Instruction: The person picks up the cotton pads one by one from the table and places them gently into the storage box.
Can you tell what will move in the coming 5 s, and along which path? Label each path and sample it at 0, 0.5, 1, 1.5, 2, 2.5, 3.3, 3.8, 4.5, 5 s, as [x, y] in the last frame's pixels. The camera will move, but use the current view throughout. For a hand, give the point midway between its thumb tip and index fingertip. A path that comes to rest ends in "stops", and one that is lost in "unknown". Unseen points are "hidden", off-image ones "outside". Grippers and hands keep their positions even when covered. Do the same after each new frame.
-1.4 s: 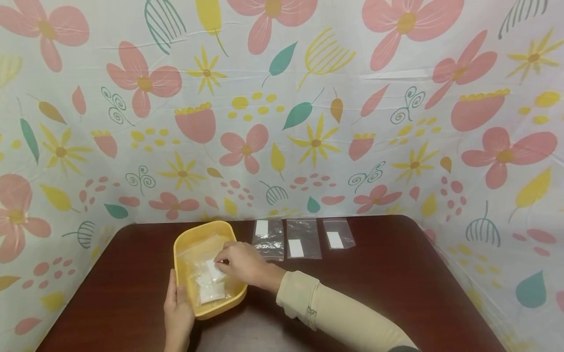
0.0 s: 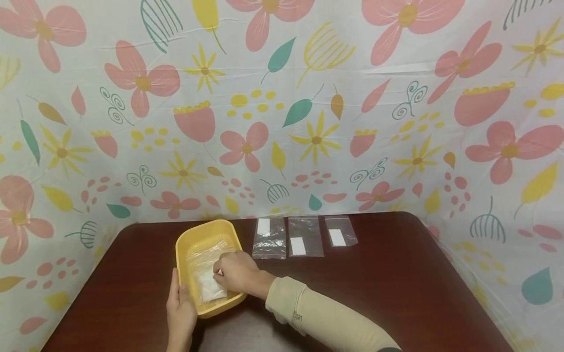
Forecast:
right hand: [226, 277] [229, 264] [279, 259] [328, 264] [341, 259] [345, 240] [346, 234] stops

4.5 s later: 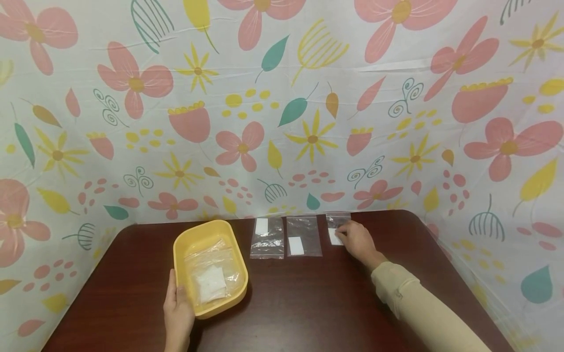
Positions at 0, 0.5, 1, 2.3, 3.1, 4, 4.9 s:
cotton pad in small clear zip bag: [338, 229] [338, 230] [339, 231] [330, 250] [289, 244] [227, 244] [206, 254]
right hand: [345, 234] [344, 235] [346, 236] [339, 256] [297, 249] [236, 249] [215, 259]

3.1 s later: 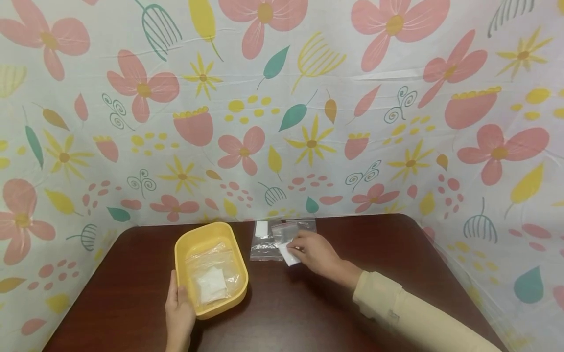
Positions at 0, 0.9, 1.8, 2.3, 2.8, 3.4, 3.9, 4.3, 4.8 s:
cotton pad in small clear zip bag: [288, 244] [228, 244] [207, 254] [209, 260] [211, 264] stops
right hand: [296, 250] [237, 250] [216, 260] [218, 265] [224, 271] [221, 271] [225, 262] [257, 265] [298, 268]

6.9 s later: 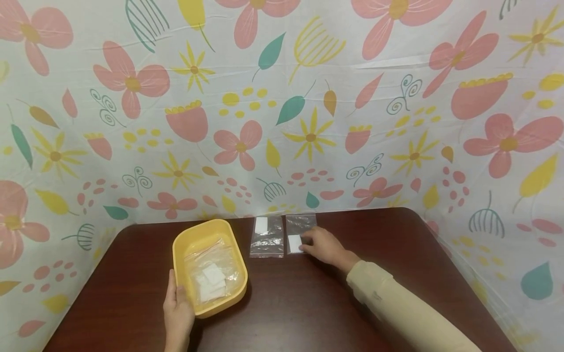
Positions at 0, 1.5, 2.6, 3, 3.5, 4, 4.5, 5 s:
cotton pad in clear zip bag: [302, 233] [301, 233] [302, 233] [302, 235] [303, 243] [305, 254] [302, 256] [281, 249]
right hand: [308, 243] [309, 244] [309, 244] [313, 244] [315, 252] [319, 264] [317, 264] [297, 257]

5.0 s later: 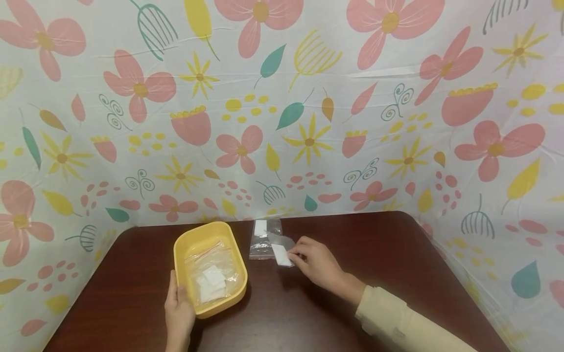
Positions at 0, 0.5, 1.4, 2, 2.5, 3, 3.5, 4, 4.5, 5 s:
cotton pad in clear zip bag: [281, 248] [250, 247] [216, 249] [211, 254] [210, 260] stops
right hand: [296, 257] [265, 253] [228, 258] [222, 263] [223, 270] [222, 273] [234, 264] [274, 270] [289, 279] [287, 268]

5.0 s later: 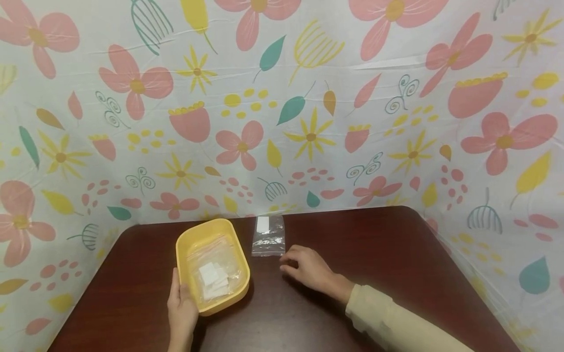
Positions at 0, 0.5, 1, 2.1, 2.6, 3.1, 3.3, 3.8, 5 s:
cotton pad in clear zip bag: [269, 236] [269, 236] [269, 236] [268, 236] [268, 237] [268, 238] [268, 238] [268, 241] [278, 249]
right hand: [289, 265] [288, 248] [285, 240] [285, 242] [285, 247] [285, 247] [285, 247] [285, 246] [295, 243]

